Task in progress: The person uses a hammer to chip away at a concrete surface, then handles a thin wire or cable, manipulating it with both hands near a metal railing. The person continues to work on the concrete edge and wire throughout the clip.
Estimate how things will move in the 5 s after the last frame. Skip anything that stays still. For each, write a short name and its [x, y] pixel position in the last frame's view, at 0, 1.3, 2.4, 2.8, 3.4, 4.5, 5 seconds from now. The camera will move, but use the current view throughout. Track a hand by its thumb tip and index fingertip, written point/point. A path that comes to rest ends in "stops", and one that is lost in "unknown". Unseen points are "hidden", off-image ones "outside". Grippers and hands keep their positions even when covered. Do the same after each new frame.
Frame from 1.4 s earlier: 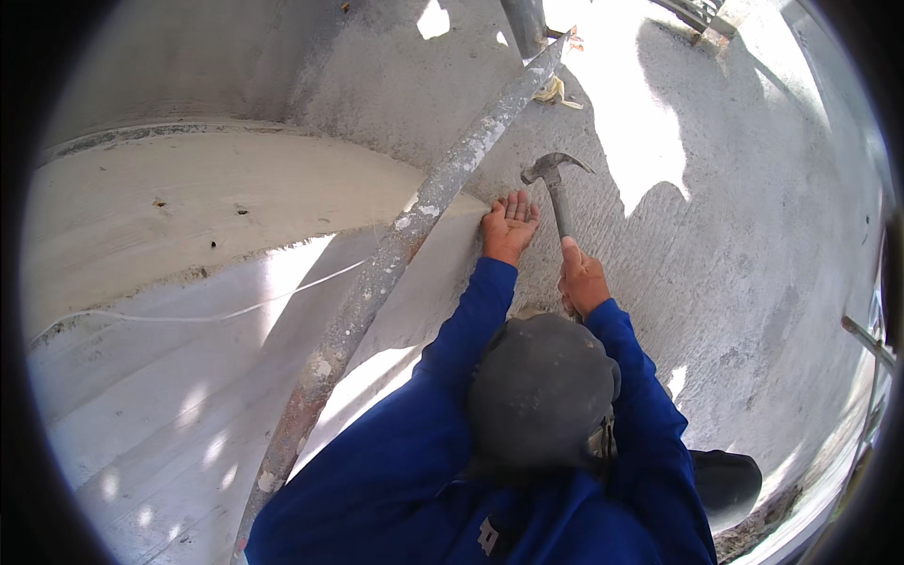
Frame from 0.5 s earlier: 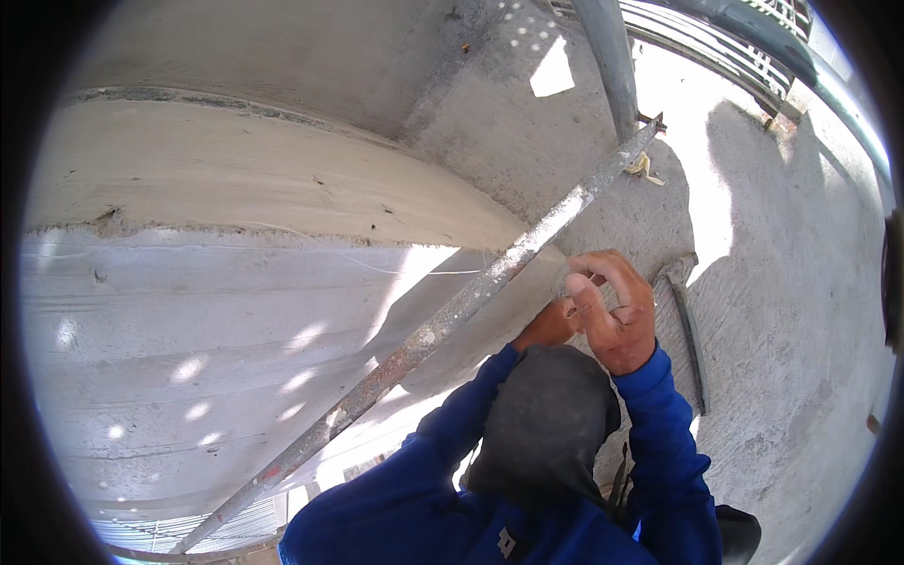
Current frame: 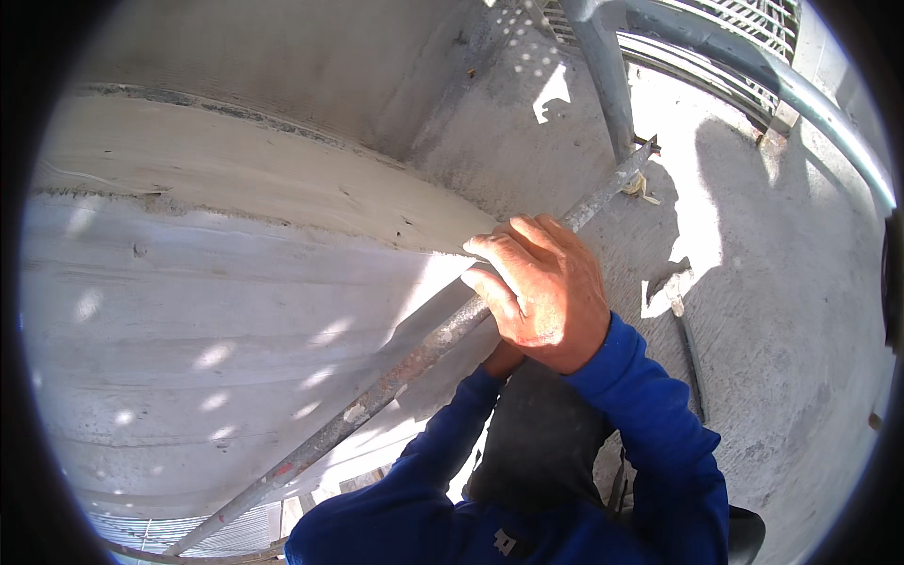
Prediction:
thin white string line: [445, 256] hidden [93, 443] outside [547, 516] [476, 517] [477, 460]
left hand: [562, 319]/[566, 318] [630, 247]/[640, 215] [399, 539]/[436, 515] [404, 480]/[440, 469] [503, 456]/[503, 458] [542, 488]/[533, 483] [540, 453]/[535, 460]
right hand: [484, 275]/[483, 249] [638, 200]/[635, 189] outside/[517, 558] [573, 520]/[513, 528] [541, 464]/[532, 447] [585, 500]/[589, 494] [602, 492]/[564, 451]

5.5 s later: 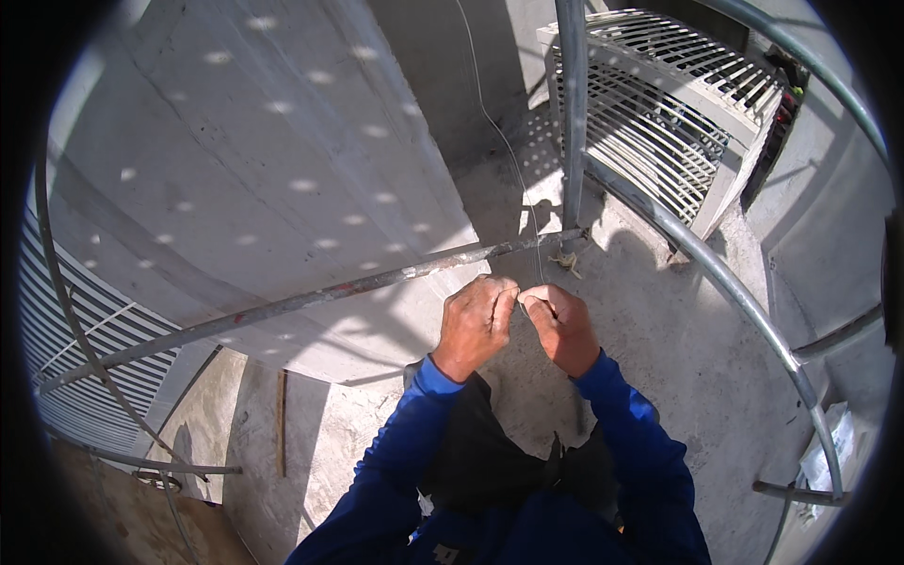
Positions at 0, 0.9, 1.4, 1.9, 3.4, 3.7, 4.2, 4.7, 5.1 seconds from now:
thin white string line: [537, 243] [577, 249] [572, 294] [652, 271] [555, 178] [546, 192] [537, 243] [542, 238] [527, 292]
left hand: [511, 294]/[510, 289] [522, 311]/[524, 296] [497, 361]/[499, 363] [541, 329]/[546, 326] [526, 226]/[513, 221] [526, 281]/[518, 277] [533, 261]/[535, 260] [535, 290]/[536, 288] [526, 301]/[528, 301]
right hand: [531, 307]/[524, 294] [542, 322]/[544, 320] [537, 357]/[529, 349] [606, 331]/[596, 317] [537, 231]/[533, 230] [537, 233]/[535, 233] [537, 230]/[529, 225] [531, 286]/[528, 283] [531, 275]/[526, 274]

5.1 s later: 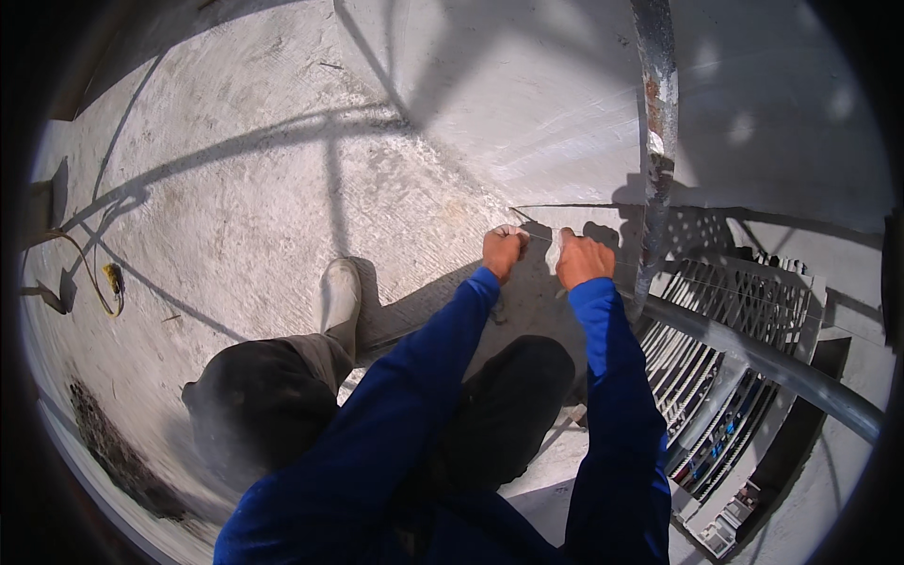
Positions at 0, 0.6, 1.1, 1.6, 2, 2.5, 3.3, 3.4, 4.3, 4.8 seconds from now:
thin white string line: [540, 239] [509, 236] [612, 244] [536, 218] [553, 227] [544, 236] [548, 227] [549, 224] [554, 217] [554, 218]
left hand: [523, 234]/[524, 238] [488, 240]/[485, 230] [537, 231]/[540, 235] [505, 213]/[507, 218] [541, 227]/[544, 221] [534, 233]/[534, 235] [530, 231]/[529, 233] [536, 230]/[536, 233] [538, 222]/[540, 224] [537, 214]/[538, 215]
right hand: [567, 249]/[566, 240] [526, 240]/[526, 235] [547, 233]/[551, 226] [579, 237]/[577, 231] [570, 236]/[570, 231] [558, 237]/[563, 234] [564, 234]/[572, 233] [562, 235]/[569, 233] [566, 227]/[573, 223] [574, 232]/[576, 228]

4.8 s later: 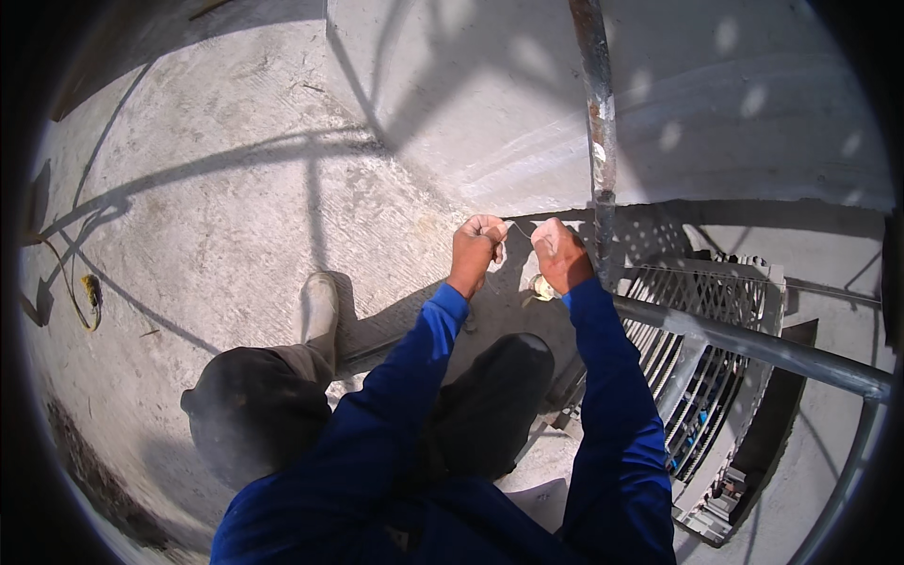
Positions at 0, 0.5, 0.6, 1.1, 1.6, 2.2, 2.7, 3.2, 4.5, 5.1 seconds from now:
thin white string line: [520, 229] [531, 234] [532, 234] [528, 224] [537, 232] [537, 236] [527, 249] [526, 241] stops
left hand: [504, 226]/[505, 227] [529, 238]/[530, 240] [529, 237]/[529, 241] [508, 235]/[516, 230] [530, 233]/[530, 223] [531, 232]/[534, 226] [525, 237]/[528, 231] [522, 232]/[522, 232] stops

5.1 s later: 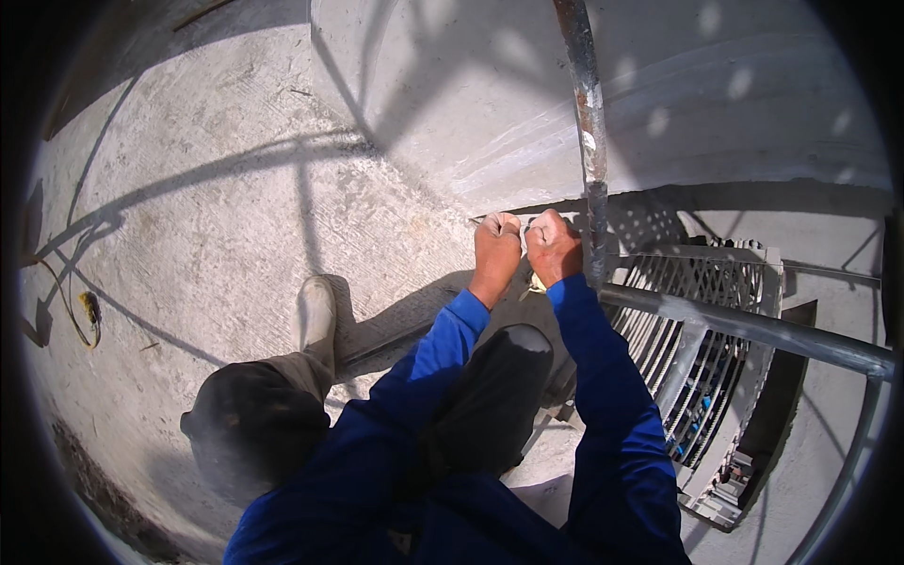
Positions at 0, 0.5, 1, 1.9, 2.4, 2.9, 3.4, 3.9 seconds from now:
thin white string line: [523, 232] [524, 239] [517, 233] [532, 241] [669, 241] [602, 243] [568, 262] [558, 253]
left hand: [514, 220]/[519, 226] [518, 223]/[522, 235] [513, 225]/[513, 230] [528, 228]/[532, 229] [506, 206]/[517, 213] [524, 248]/[517, 235] [499, 256]/[487, 249] [486, 246]/[478, 245]
right hand: [533, 226]/[539, 227] [533, 240]/[536, 236] [523, 233]/[525, 232] [541, 232]/[543, 233] [508, 218]/[507, 215] [522, 247]/[529, 243] [499, 256]/[512, 249] [497, 249]/[500, 239]

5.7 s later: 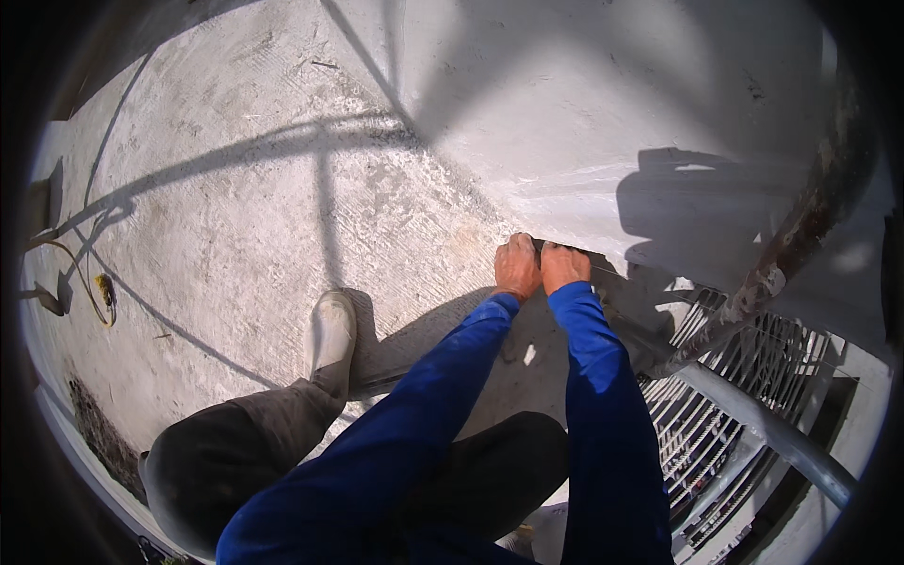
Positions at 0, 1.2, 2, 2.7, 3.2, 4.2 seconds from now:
thin white string line: [607, 273] [580, 271] [573, 263] [570, 253] [566, 244] [578, 234]
left hand: [541, 256]/[526, 244] [553, 258]/[561, 260] [536, 252]/[544, 250] [532, 247]/[538, 249] [527, 238]/[534, 236] [520, 235]/[528, 234]
right hand: [546, 257]/[550, 250] [598, 261]/[600, 252] [600, 257]/[600, 254] [594, 257]/[598, 258] [583, 263]/[586, 256] [612, 268]/[614, 259]

